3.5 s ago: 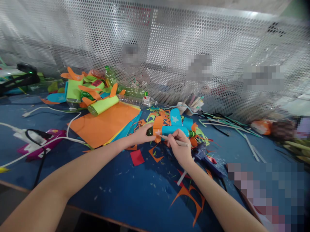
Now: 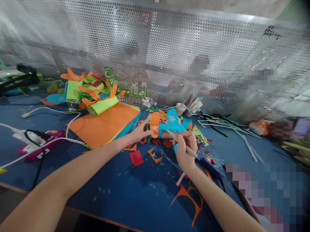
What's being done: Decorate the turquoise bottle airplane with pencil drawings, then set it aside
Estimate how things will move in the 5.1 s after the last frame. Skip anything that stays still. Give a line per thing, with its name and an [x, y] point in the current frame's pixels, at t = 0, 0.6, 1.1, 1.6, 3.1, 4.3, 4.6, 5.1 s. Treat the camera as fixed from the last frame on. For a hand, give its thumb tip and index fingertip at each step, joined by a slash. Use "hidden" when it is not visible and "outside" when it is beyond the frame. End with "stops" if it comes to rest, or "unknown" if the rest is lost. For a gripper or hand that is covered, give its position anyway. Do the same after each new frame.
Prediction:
turquoise bottle airplane: [169, 130] [174, 129] [171, 125] [169, 123] [165, 119] stops
white drawing pencil: [182, 144] [160, 151] [160, 150] [158, 149] [194, 129] [193, 128] [195, 127] [176, 129]
right hand: [177, 135]/[177, 141] [155, 152]/[153, 148] [156, 150]/[153, 147] [154, 151]/[152, 148] [192, 123]/[189, 126] [192, 131]/[194, 128] [193, 130]/[195, 129] [176, 130]/[172, 132]

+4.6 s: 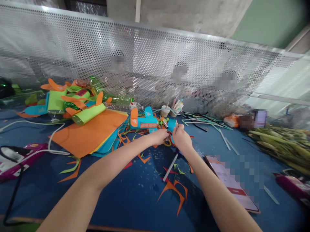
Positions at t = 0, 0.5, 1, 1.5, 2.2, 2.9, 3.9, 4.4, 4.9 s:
turquoise bottle airplane: [147, 122] [147, 122] [147, 122] [147, 122] [147, 120] [80, 90] [90, 98] stops
white drawing pencil: [176, 126] [160, 129] [163, 128] [164, 127] [166, 125] stops
left hand: [166, 140]/[168, 141] [159, 118]/[158, 117] [164, 120]/[160, 120] [161, 119]/[161, 120] [148, 122]/[153, 118] [108, 103]/[110, 94] [139, 117]/[141, 108] [121, 118]/[120, 115] [123, 124]/[123, 121]
right hand: [175, 129]/[177, 128] [159, 130]/[157, 133] [162, 129]/[160, 130] [163, 127]/[161, 130] [167, 134]/[169, 129] [165, 135]/[166, 131] [163, 134]/[163, 132] [160, 136]/[160, 133] [158, 137]/[158, 134]

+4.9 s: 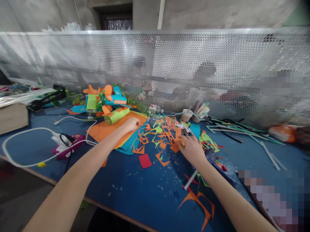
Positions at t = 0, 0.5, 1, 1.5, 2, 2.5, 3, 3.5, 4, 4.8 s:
left hand: [143, 125]/[143, 123] [146, 121]/[148, 120] [131, 143]/[129, 144] [137, 138]/[128, 139] [130, 137]/[129, 130] [132, 134]/[135, 132] [131, 138]/[130, 138] [129, 147]/[133, 139] [128, 141]/[129, 138] [125, 132]/[127, 134]
right hand: [179, 141]/[179, 138] [178, 141]/[178, 137] [173, 143]/[171, 139] [173, 143]/[172, 141] [173, 144]/[171, 142] [156, 149]/[152, 145] [141, 142]/[136, 141] [138, 141]/[133, 141] [132, 142]/[129, 141] [133, 133]/[129, 134]

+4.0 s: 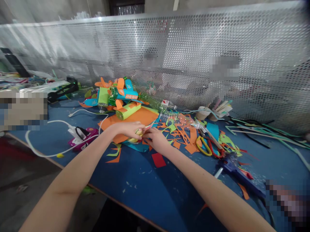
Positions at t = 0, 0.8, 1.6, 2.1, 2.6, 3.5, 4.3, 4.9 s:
large red paper sheet: [147, 131] [149, 128] [172, 160] [178, 161] [183, 166] [182, 167] [182, 167] [175, 166]
left hand: [141, 138]/[142, 134] [138, 129]/[140, 131] [155, 140]/[154, 137] [167, 156]/[172, 144] [174, 171]/[177, 155] [150, 225]/[169, 189] [163, 193]/[168, 170] [161, 148]/[162, 131]
right hand: [144, 140]/[141, 138] [146, 130]/[142, 131] [207, 180]/[198, 176] [202, 155]/[198, 152] [203, 149]/[198, 147] [211, 150]/[215, 137] [198, 173]/[193, 189] [194, 163]/[189, 155]

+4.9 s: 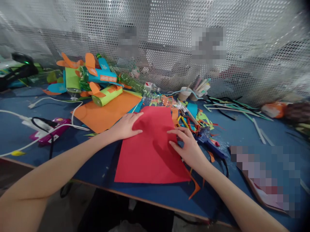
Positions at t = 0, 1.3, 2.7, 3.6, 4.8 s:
large red paper sheet: [153, 146] [154, 118] [154, 120] [153, 117] [153, 116]
left hand: [142, 131]/[143, 114] [135, 113]/[139, 106] [136, 118]/[138, 111] [141, 135]/[139, 136] [140, 130]/[141, 132]
right hand: [171, 140]/[167, 133] [177, 130]/[176, 120] [173, 143]/[165, 137] [171, 137]/[176, 132] [170, 135]/[173, 135]

